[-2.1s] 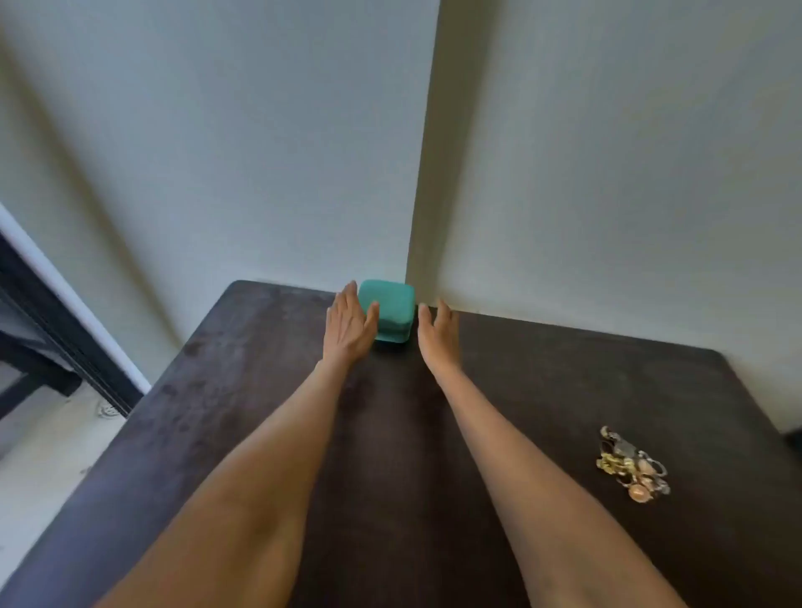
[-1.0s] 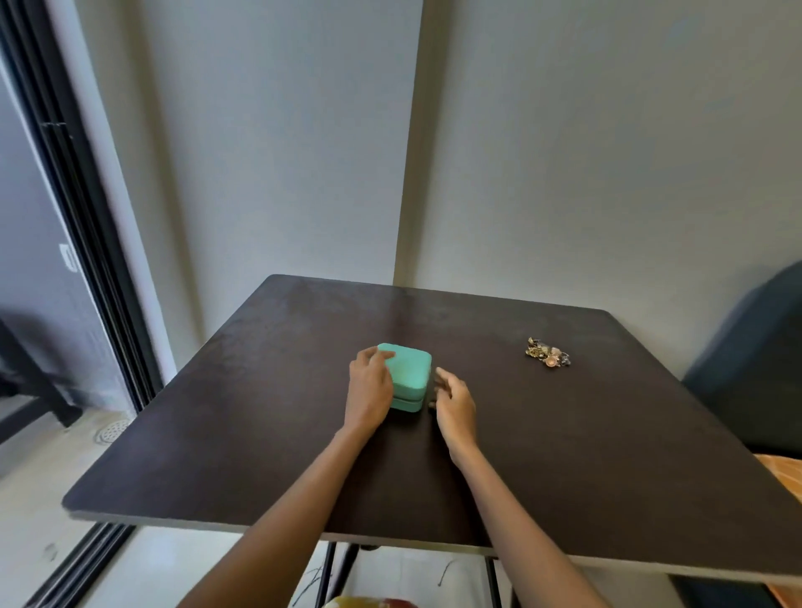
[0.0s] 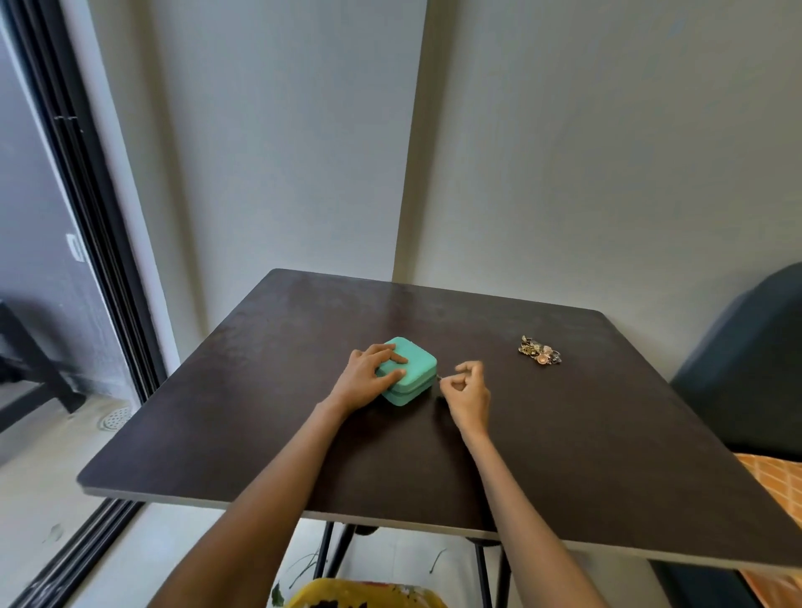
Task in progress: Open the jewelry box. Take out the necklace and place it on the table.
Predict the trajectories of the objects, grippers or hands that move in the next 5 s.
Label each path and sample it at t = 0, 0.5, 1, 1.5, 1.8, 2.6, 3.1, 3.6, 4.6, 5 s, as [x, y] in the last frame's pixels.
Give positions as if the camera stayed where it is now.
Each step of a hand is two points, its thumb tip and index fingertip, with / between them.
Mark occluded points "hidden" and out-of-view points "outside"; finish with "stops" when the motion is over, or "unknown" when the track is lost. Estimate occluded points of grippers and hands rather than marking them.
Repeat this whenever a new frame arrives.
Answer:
teal jewelry box: [407, 372] [409, 376] [401, 376] [382, 371] [375, 368] [377, 370] [375, 365] [370, 366] [327, 370] [327, 370]
left hand: [403, 372]/[406, 361] [393, 373]/[401, 366] [401, 419]/[397, 412] [340, 382]/[340, 377] [334, 355]/[336, 353] [366, 390]/[353, 344] [354, 310]/[360, 331] [345, 341]/[331, 334] [319, 364]/[326, 353] [318, 340]/[328, 332]
right hand: [442, 383]/[452, 375] [413, 404]/[429, 394] [413, 397]/[426, 391] [392, 368]/[412, 358] [389, 363]/[398, 350] [407, 371]/[407, 352] [400, 389]/[405, 361] [392, 380]/[395, 363] [337, 379]/[346, 373] [343, 327]/[339, 337]

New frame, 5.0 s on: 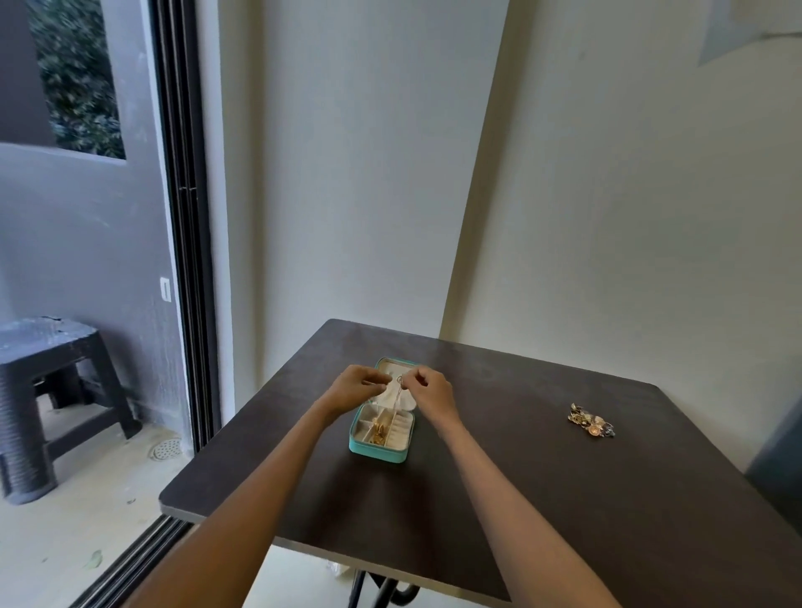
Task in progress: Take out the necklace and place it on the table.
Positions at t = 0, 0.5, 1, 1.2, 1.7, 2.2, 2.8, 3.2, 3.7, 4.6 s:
rose-gold necklace with ring pendant: [395, 399] [415, 346] [445, 321] [448, 331] [448, 361] [463, 382] [502, 387] [521, 397] [509, 411] [511, 414]
left hand: [382, 385]/[391, 379] [416, 343]/[420, 343] [420, 379]/[420, 376] [414, 380]/[414, 377] [399, 377]/[397, 379] [413, 350]/[425, 348] [444, 336]/[459, 355] [480, 378]/[485, 388] [487, 384]/[496, 377] [498, 386]/[506, 382]
right hand: [406, 374]/[401, 384] [432, 314]/[428, 318] [477, 270]/[474, 276] [482, 277]/[479, 283] [501, 328]/[507, 326] [492, 385]/[497, 394] [562, 401]/[563, 391] [568, 377]/[555, 389] [516, 438]/[520, 447] [540, 441]/[519, 431]

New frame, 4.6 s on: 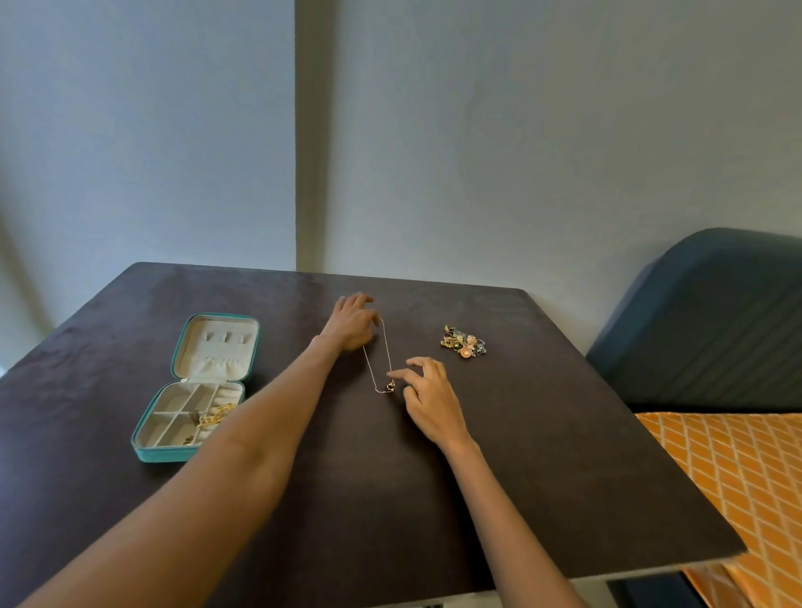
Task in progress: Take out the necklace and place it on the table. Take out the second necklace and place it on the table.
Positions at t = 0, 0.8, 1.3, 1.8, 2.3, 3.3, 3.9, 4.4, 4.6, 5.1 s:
yellow gold chain necklace: [214, 416] [214, 416] [214, 416] [214, 416] [214, 416] [214, 416] [208, 413] [195, 341] [215, 325] [265, 332]
left hand: [367, 324]/[377, 318] [380, 312]/[384, 311] [384, 311]/[384, 312] [382, 312]/[383, 312] [380, 311]/[381, 311] [289, 314]/[301, 312] [211, 372]/[221, 369] [205, 284]/[232, 309] [221, 289]/[238, 296] [253, 261]/[270, 266]
right hand: [411, 385]/[390, 377] [406, 382]/[390, 385] [384, 407]/[384, 379] [384, 412]/[383, 382] [389, 417]/[387, 384] [276, 374]/[271, 369] [226, 403]/[234, 402] [226, 286]/[224, 299] [241, 271]/[238, 286] [324, 274]/[320, 281]

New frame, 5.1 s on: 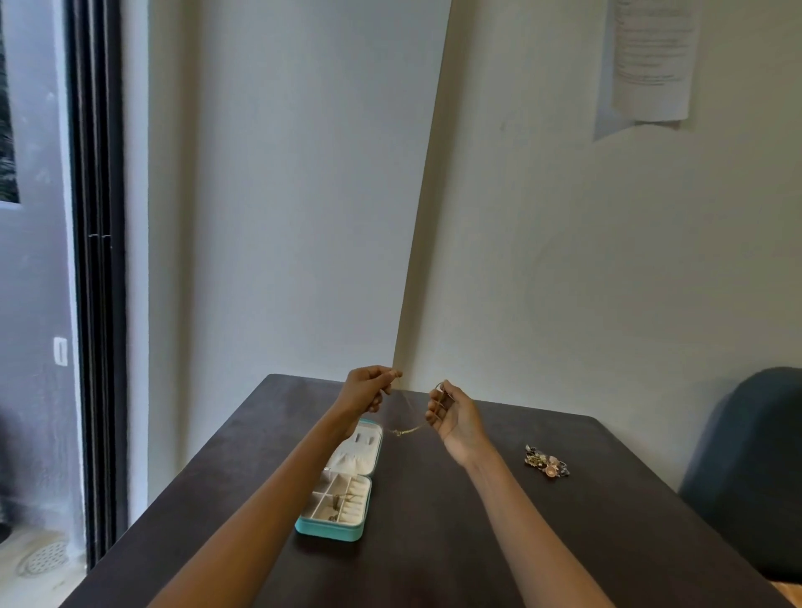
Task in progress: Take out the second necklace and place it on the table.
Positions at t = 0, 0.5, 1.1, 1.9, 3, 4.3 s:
yellow gold chain necklace: [407, 424] [408, 451] [451, 460] [459, 456] [445, 470] [456, 456]
left hand: [392, 374]/[401, 378] [402, 410]/[409, 405] [437, 372]/[437, 371] [460, 393]/[457, 400] [429, 422]/[427, 424] [439, 424]/[443, 425]
right hand: [441, 385]/[440, 390] [435, 393]/[430, 374] [458, 383]/[451, 374] [477, 397]/[470, 400] [444, 424]/[444, 435] [448, 522]/[435, 489]

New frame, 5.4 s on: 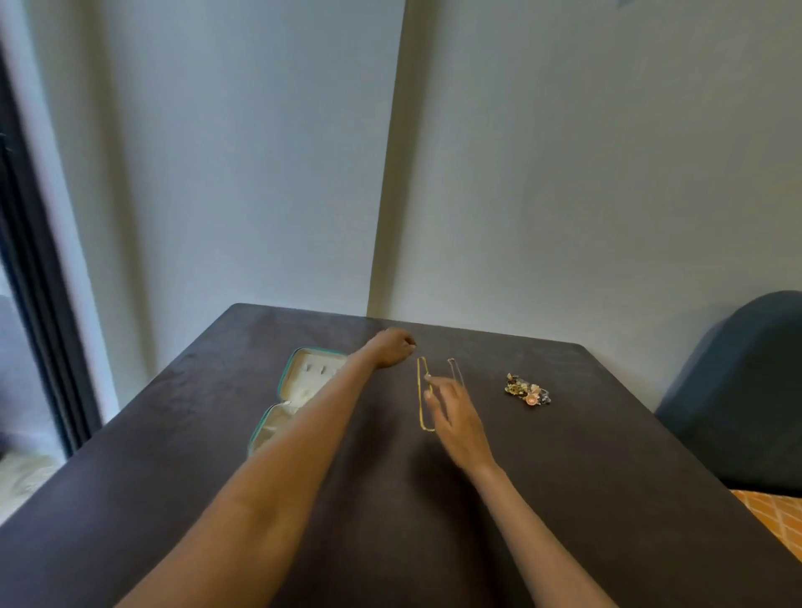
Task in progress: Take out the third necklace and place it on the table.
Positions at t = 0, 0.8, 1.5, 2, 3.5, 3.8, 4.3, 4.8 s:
very thin necklace with small charms: hidden [294, 438] [313, 392] [377, 319] [415, 340] [401, 365] [398, 346] [392, 339]
left hand: [408, 347]/[410, 346] [283, 408]/[297, 409] [329, 345]/[339, 350] [358, 319]/[371, 326] [400, 309]/[407, 323] [400, 314]/[396, 351] [369, 294]/[366, 325] [360, 280]/[353, 324]
right hand: [426, 394]/[422, 383] [295, 428]/[302, 431] [343, 311]/[336, 321] [392, 306]/[387, 309] [416, 325]/[410, 313] [445, 306]/[435, 291] [426, 339]/[415, 335] [408, 345]/[406, 353]

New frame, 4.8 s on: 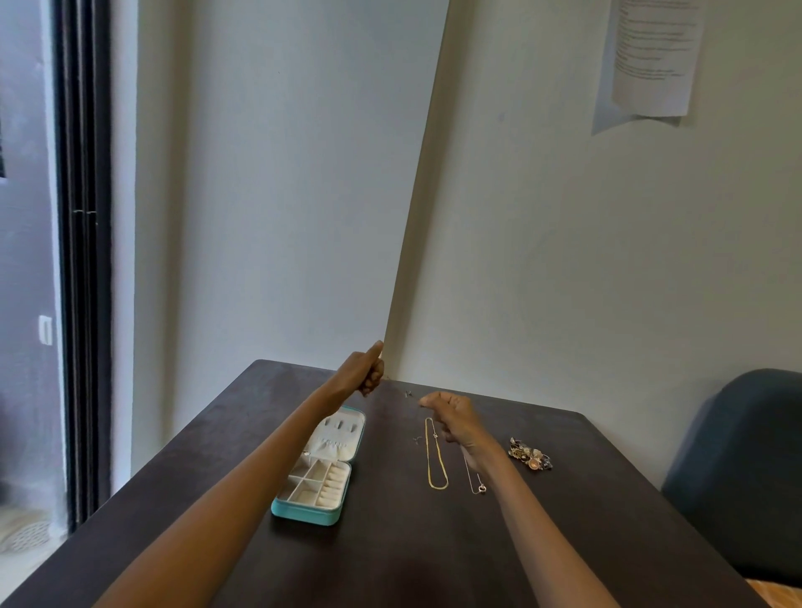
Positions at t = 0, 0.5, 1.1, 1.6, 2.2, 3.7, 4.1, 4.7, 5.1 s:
very thin necklace with small charms: [407, 395] [411, 396] [420, 393] [414, 410] [407, 402] [405, 343] [406, 345] [405, 357] [407, 364]
left hand: [382, 342]/[375, 380] [382, 356]/[384, 359] [354, 343]/[357, 381] [371, 377]/[356, 415] [370, 399]/[362, 413] [375, 345]/[379, 362] [358, 338]/[355, 361] [350, 350]/[355, 373] [376, 377]/[383, 384]
right hand: [421, 401]/[419, 408] [424, 409]/[416, 414] [446, 402]/[444, 415] [482, 399]/[485, 410] [469, 383]/[465, 391] [450, 327]/[421, 340] [452, 344]/[434, 360] [459, 338]/[442, 336] [441, 325]/[415, 322]

